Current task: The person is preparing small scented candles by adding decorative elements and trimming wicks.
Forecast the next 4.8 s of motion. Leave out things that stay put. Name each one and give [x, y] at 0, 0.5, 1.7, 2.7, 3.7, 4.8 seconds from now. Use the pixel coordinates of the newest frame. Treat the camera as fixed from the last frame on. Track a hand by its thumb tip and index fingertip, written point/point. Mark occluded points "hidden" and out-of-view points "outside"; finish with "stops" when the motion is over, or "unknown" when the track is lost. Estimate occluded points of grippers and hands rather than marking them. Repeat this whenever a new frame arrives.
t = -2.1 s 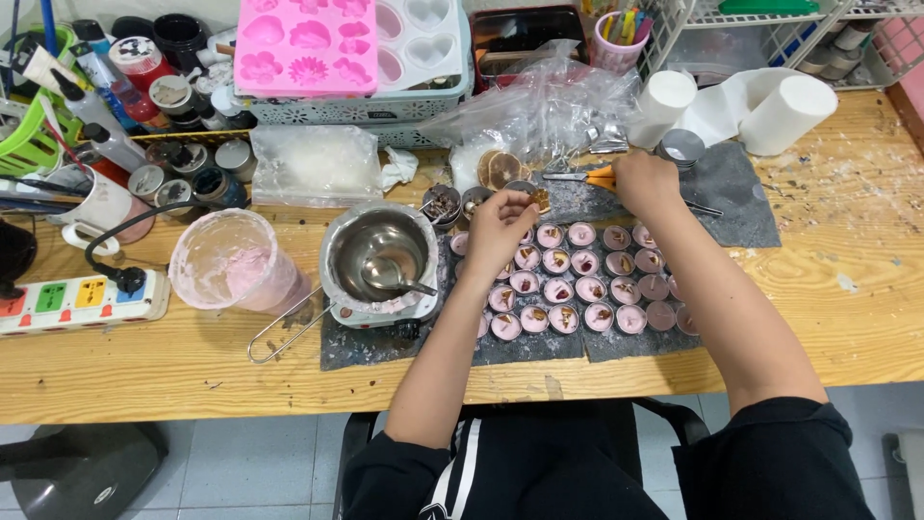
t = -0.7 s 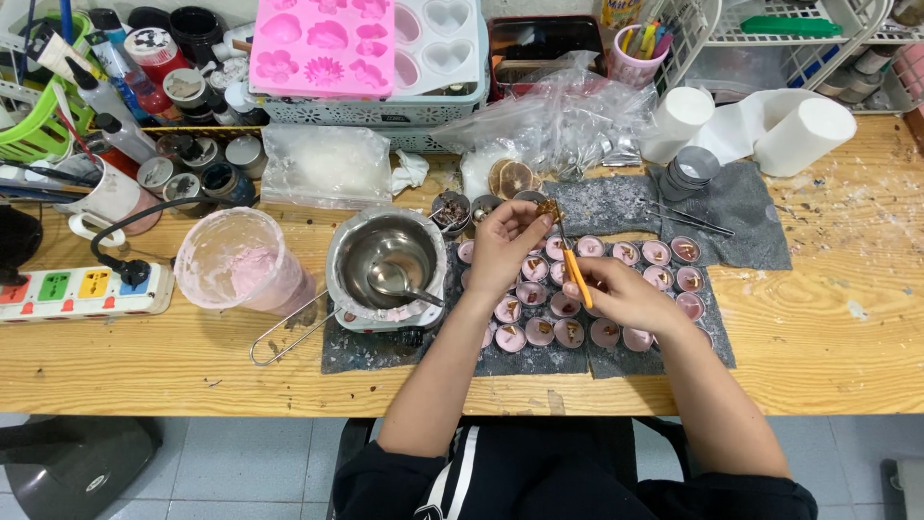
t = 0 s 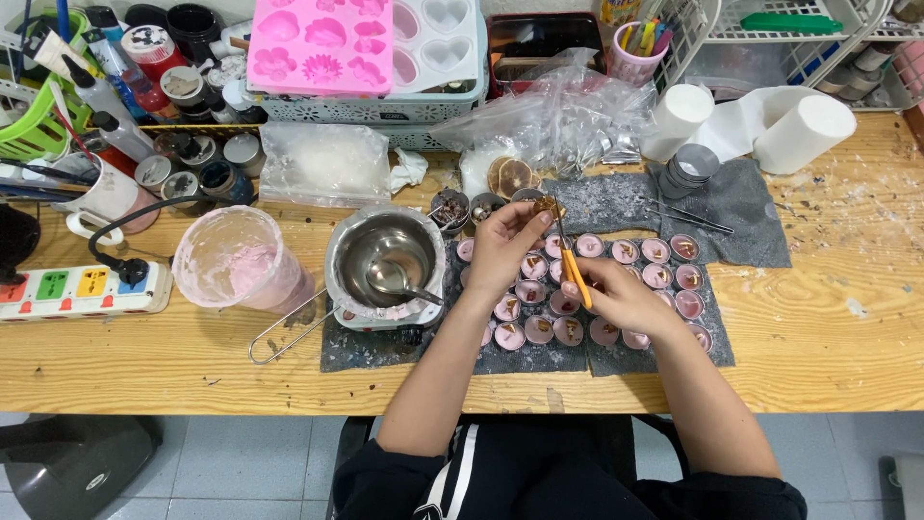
orange-handled scissors: [569, 257] [569, 258] [598, 248] [631, 178] stops
cut dried orange slice: [547, 207] [548, 207] [536, 197] [544, 186] hidden hidden
left hand: [544, 217]/[547, 210] [547, 219]/[550, 211] [527, 202]/[532, 204] [542, 189]/[541, 191] [599, 223]/[593, 210] [520, 283]/[523, 275]
right hand: [561, 289]/[568, 289] [562, 288]/[570, 290] [614, 266]/[606, 292] [564, 195]/[566, 184] [606, 218]/[607, 195] [550, 279]/[545, 270]

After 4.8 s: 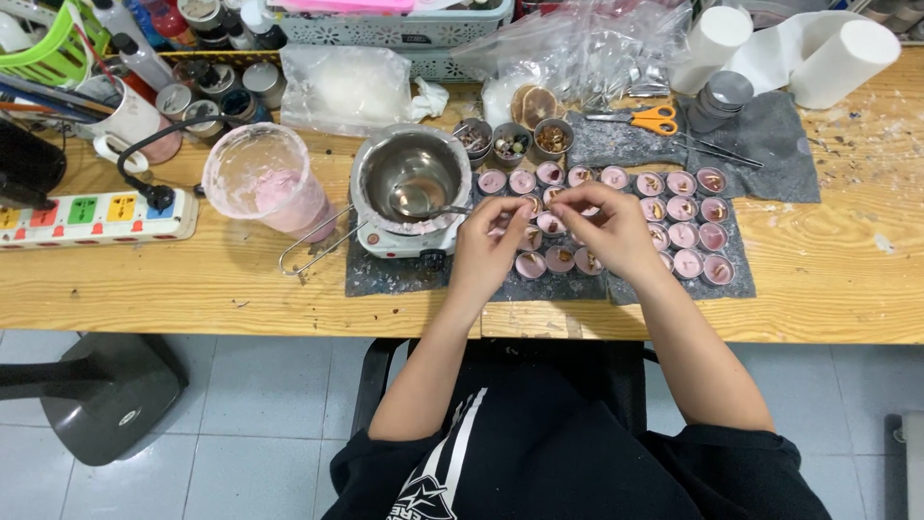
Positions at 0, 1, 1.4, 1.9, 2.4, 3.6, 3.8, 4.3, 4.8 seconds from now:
left hand: [529, 213]/[531, 206] [505, 281]/[498, 251] [505, 279]/[500, 254] [506, 279]/[504, 255] [507, 278]/[505, 254] [553, 192]/[541, 149] [539, 185]/[539, 142] stops
right hand: [559, 211]/[554, 203] [516, 262]/[520, 253] [521, 258]/[521, 249] [524, 277]/[520, 264] [523, 278]/[514, 263] [579, 139]/[572, 129] [561, 141]/[547, 128] [557, 135]/[555, 127] [568, 131]/[559, 121]

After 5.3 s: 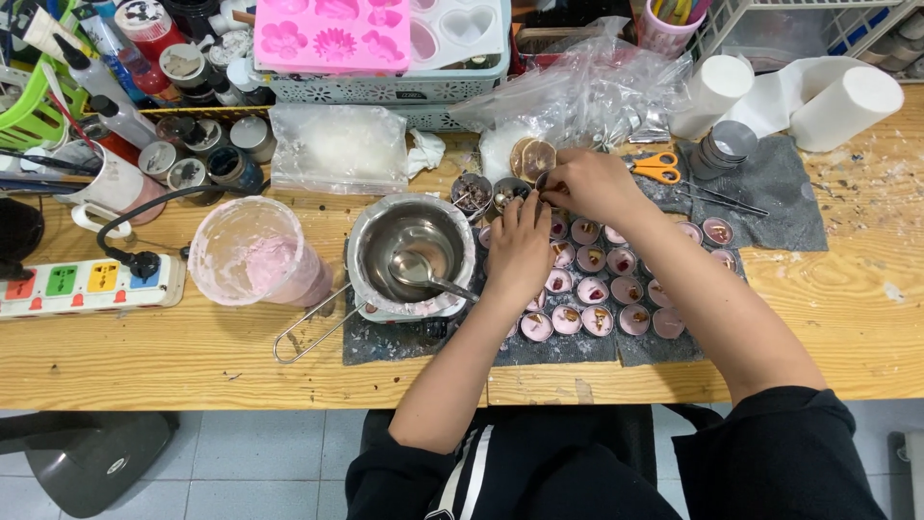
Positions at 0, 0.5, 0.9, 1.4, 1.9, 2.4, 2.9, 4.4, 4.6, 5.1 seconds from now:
left hand: [546, 249]/[542, 207] [549, 249]/[543, 207] [550, 247]/[543, 207] [552, 240]/[544, 202] [588, 236]/[593, 222] [644, 289]/[640, 263] [679, 295]/[701, 274] [681, 287]/[698, 276] [658, 293]/[673, 268] [563, 251]/[555, 207]
right hand: [550, 199]/[549, 188] [558, 193]/[557, 182] [551, 202]/[547, 188] [567, 192]/[563, 185] [606, 240]/[602, 233] [659, 286]/[656, 274] [736, 292]/[743, 286] [735, 268]/[742, 265] [747, 252]/[757, 249] [580, 201]/[568, 196]

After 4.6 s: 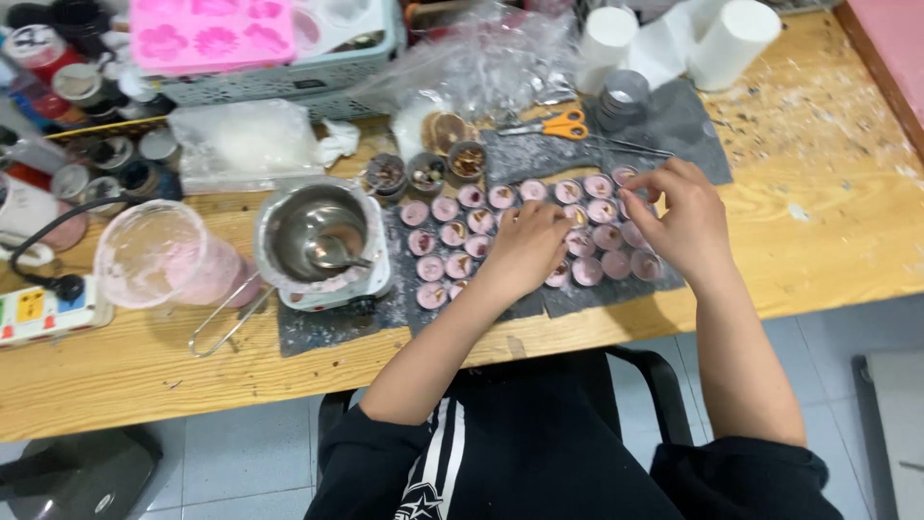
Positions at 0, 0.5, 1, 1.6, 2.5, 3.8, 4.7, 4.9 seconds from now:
left hand: [560, 248]/[570, 223] [474, 223]/[459, 181] [470, 222]/[467, 188] [471, 224]/[467, 188] [475, 209]/[455, 168] [487, 216]/[483, 184] [613, 270]/[614, 257] [614, 269]/[615, 257]
right hand: [622, 196]/[630, 191] [480, 172]/[468, 168] [477, 172]/[468, 161] [467, 173]/[463, 160] [474, 169]/[465, 160] [559, 195]/[558, 186] [633, 265]/[649, 247] [633, 263]/[646, 246]

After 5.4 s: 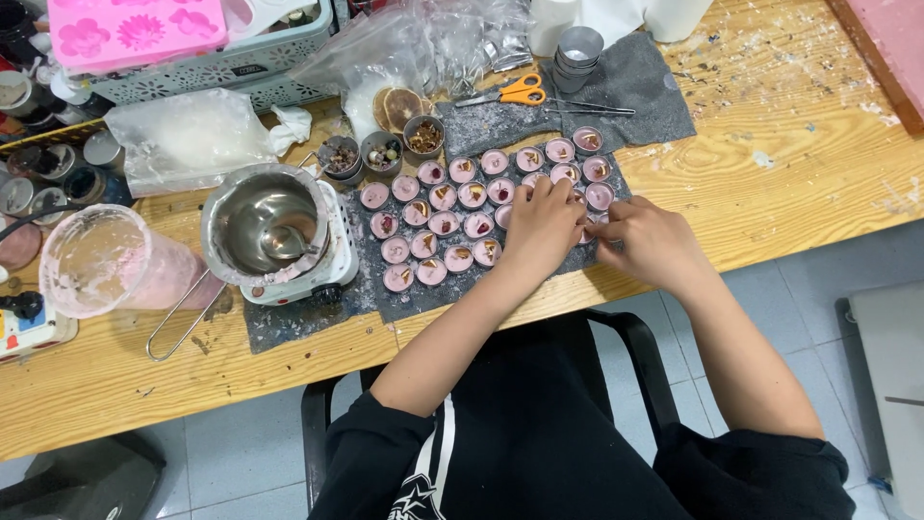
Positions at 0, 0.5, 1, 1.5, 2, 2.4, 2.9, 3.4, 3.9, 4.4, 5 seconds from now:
left hand: [578, 232]/[575, 223] [579, 231]/[574, 223] [558, 224]/[555, 209] [443, 195]/[426, 161] [447, 206]/[437, 164] stops
right hand: [601, 245]/[592, 235] [596, 244]/[592, 234] [615, 184]/[608, 170] [459, 142]/[456, 139] [454, 145]/[444, 140] [454, 144]/[451, 140] [450, 137]/[446, 128] [443, 145]/[437, 133] [453, 148]/[448, 138] [451, 150]/[448, 141] [452, 144]/[449, 131]

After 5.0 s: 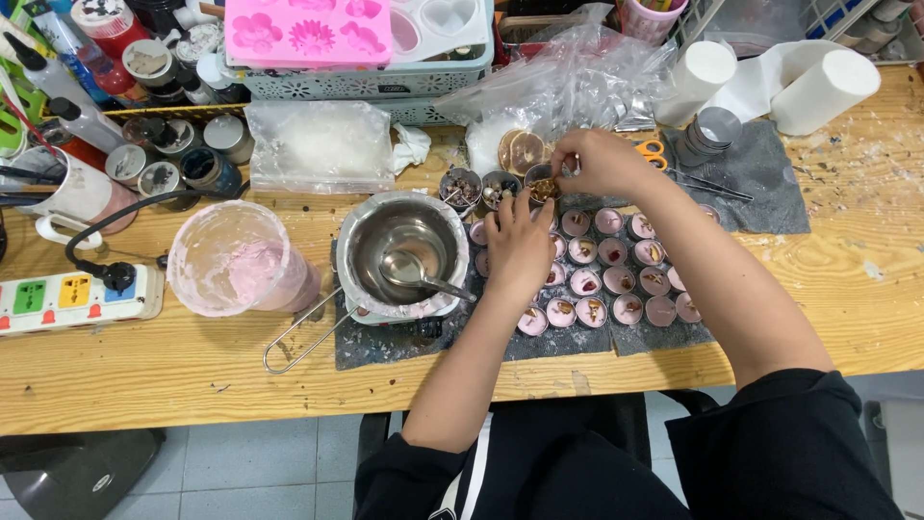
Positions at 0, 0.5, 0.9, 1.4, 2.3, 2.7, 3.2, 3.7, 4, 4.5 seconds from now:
small dried orange bit: hidden [566, 187] [587, 210] [757, 267] [722, 272] stops
left hand: [548, 242]/[547, 199] [552, 211]/[531, 172] [582, 212]/[579, 206] [705, 291]/[707, 271] [702, 273]/[713, 263] [702, 273]/[712, 264] [698, 271]/[702, 263] [700, 271]/[710, 264] [699, 278]/[709, 268] [681, 286]/[696, 273]
right hand: [563, 185]/[561, 172] [572, 187]/[567, 185] [599, 213]/[594, 203] [761, 273]/[763, 266] [737, 278]/[736, 268] [742, 277]/[742, 267] [743, 288]/[737, 274] [747, 288]/[739, 274] [760, 302]/[753, 287] [742, 318]/[747, 309]

